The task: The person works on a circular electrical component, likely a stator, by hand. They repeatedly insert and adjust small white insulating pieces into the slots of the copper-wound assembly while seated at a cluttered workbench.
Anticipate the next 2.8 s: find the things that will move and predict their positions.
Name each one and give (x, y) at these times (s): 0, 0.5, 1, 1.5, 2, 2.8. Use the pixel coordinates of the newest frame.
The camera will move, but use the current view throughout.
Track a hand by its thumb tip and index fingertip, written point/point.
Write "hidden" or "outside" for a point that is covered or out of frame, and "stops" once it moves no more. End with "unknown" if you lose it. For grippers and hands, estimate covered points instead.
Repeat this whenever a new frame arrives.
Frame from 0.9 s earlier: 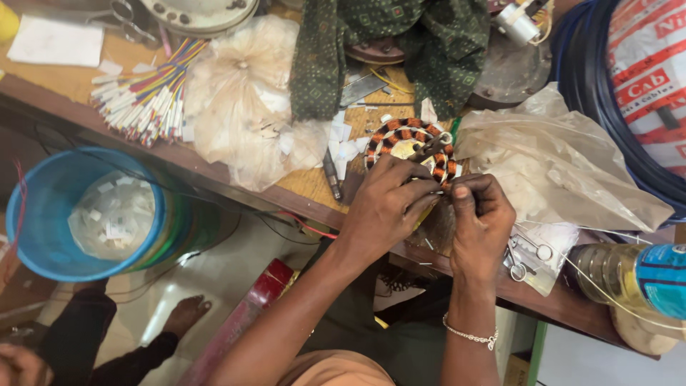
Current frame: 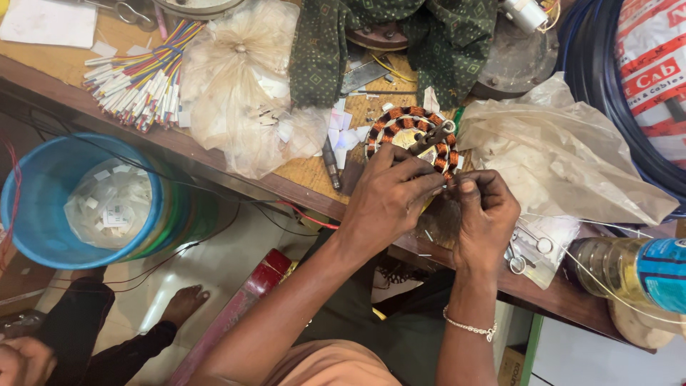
right hand: (462, 179)/(462, 183) (459, 222)/(464, 227) (454, 198)/(458, 186) (472, 190)/(458, 197) (482, 197)/(466, 178) (459, 181)/(450, 187)

